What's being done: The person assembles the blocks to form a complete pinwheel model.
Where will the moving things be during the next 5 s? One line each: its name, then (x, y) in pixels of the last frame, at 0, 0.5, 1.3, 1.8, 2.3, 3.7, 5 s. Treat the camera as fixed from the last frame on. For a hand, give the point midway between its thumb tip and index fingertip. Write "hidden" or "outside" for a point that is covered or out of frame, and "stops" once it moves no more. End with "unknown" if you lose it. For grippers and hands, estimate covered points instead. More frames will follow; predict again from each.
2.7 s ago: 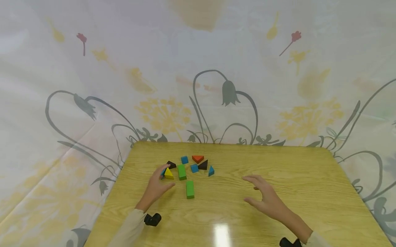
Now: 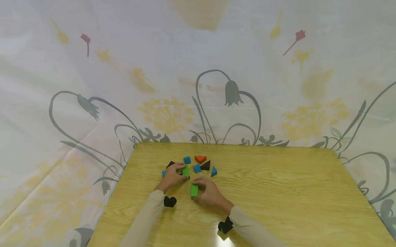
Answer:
green rectangular block: (194, 190) (202, 185) (221, 190) (233, 204) (240, 217) (243, 231) (244, 232)
green rectangular block: (186, 172) (186, 171) (186, 171) (186, 171) (186, 172) (189, 172) (202, 180)
left hand: (189, 169) (190, 170) (189, 170) (190, 170) (190, 170) (193, 171) (205, 179)
right hand: (194, 189) (202, 184) (220, 189) (232, 202) (240, 217) (242, 230) (244, 228)

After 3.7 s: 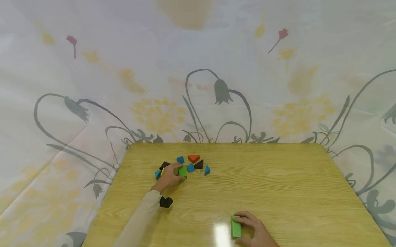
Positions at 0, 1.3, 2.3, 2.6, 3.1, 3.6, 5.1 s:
green rectangular block: (183, 172) (195, 179) (214, 188) (220, 193) (228, 201) (233, 206) (233, 208)
left hand: (186, 170) (198, 178) (217, 187) (223, 192) (231, 200) (236, 205) (236, 208)

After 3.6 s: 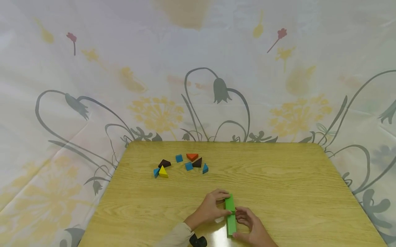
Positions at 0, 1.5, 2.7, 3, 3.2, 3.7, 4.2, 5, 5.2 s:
left hand: (233, 203) (234, 206) (234, 207) (234, 207) (234, 206) (234, 207) (233, 206) (234, 215) (235, 215)
right hand: (236, 218) (235, 218) (249, 205) (250, 198) (248, 194) (244, 184) (237, 177) (218, 164) (216, 163)

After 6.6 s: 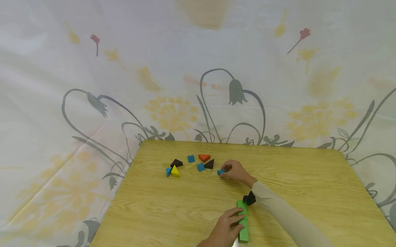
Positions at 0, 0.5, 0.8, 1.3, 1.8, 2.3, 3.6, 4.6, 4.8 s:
blue triangular block: (221, 172) (228, 173) (229, 174) (230, 174) (233, 177) (235, 179) (237, 197) (240, 197) (241, 198)
right hand: (222, 172) (226, 172) (228, 173) (230, 175) (232, 176) (236, 177) (241, 194) stops

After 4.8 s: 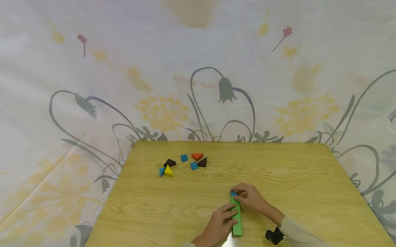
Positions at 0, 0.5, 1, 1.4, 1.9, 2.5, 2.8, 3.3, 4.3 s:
left hand: (240, 214) (231, 207) (203, 184) (192, 169) (193, 158) (200, 155) stops
right hand: (233, 193) (238, 204) (235, 224) (235, 225) (235, 224) (235, 224) (235, 223) (235, 222) (233, 212)

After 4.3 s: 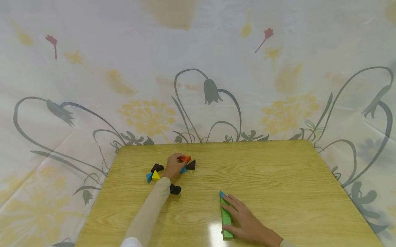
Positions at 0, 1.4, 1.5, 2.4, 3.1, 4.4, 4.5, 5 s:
red triangular block: (186, 159) (196, 155) (199, 156) (216, 165) (224, 173) (230, 189) stops
left hand: (189, 159) (200, 155) (202, 155) (219, 165) (227, 173) (232, 188) stops
right hand: (223, 213) (225, 226) stops

